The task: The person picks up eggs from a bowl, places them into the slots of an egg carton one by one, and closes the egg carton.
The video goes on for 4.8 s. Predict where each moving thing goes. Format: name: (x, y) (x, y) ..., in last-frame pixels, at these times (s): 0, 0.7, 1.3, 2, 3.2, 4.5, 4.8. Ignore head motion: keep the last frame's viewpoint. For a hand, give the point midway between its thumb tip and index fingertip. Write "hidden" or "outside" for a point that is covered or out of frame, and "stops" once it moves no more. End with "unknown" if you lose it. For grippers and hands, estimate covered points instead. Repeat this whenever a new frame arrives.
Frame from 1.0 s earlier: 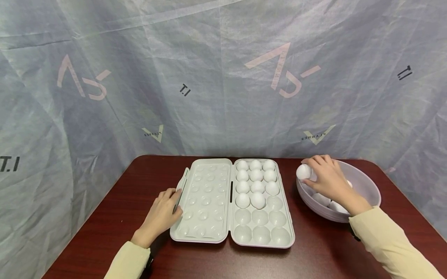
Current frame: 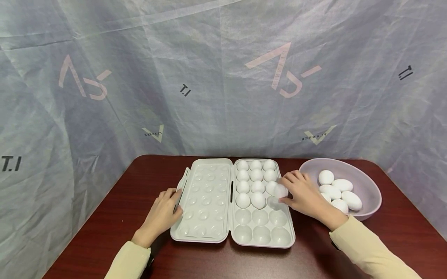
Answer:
white egg: (281, 191) (275, 200) stops
right hand: (280, 192) (275, 203) (275, 204) (274, 203) (302, 183) (319, 198) (318, 198)

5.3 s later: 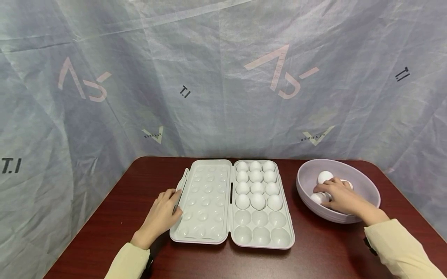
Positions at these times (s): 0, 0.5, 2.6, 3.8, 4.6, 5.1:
white egg: (320, 198) (318, 194) (267, 200) (243, 215) stops
right hand: (318, 199) (316, 197) (266, 203) (244, 220) stops

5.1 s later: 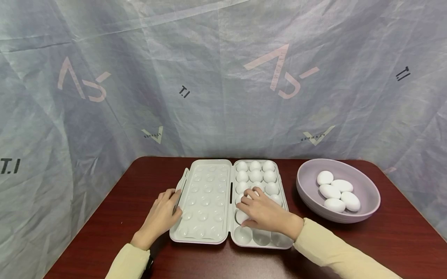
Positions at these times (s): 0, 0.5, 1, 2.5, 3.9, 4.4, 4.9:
white egg: (330, 191) (330, 191) (330, 191) (328, 191) (325, 182) (314, 175) (294, 180)
right hand: (241, 219) (250, 212) (272, 197) (324, 190) (322, 179) (313, 174) (294, 179)

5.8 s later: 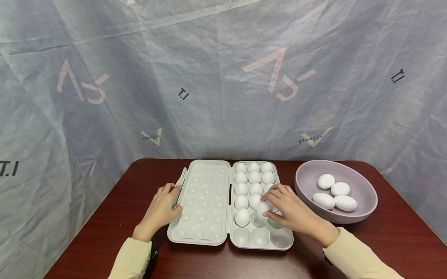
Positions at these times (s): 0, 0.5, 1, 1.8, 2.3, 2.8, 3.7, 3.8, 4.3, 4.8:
white egg: (265, 209) (258, 217) stops
right hand: (264, 209) (257, 217) (257, 219) (261, 213) (292, 188) (314, 188) (320, 196) (319, 196) (314, 197) (314, 197)

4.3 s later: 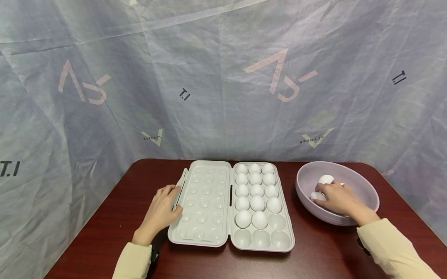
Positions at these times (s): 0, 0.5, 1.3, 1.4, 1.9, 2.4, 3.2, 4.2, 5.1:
white egg: (319, 198) (320, 198) (318, 185) (317, 183) (306, 180) (289, 190) (278, 213) (277, 220) (277, 220)
right hand: (316, 199) (315, 198) (314, 184) (313, 183) (306, 180) (288, 189) (276, 212) (276, 220) (292, 197)

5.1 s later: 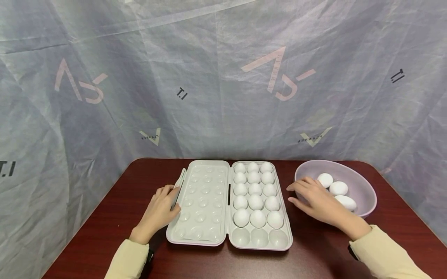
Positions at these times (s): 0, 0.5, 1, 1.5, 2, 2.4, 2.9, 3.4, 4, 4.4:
white egg: (345, 203) (345, 203) (345, 203) (341, 203) (341, 202) (339, 198) (329, 188) (309, 182) (274, 199) (259, 214)
right hand: (290, 196) (317, 188) (333, 196) (337, 203) (338, 205) (334, 197) (326, 188) (309, 183) (274, 199) (258, 215)

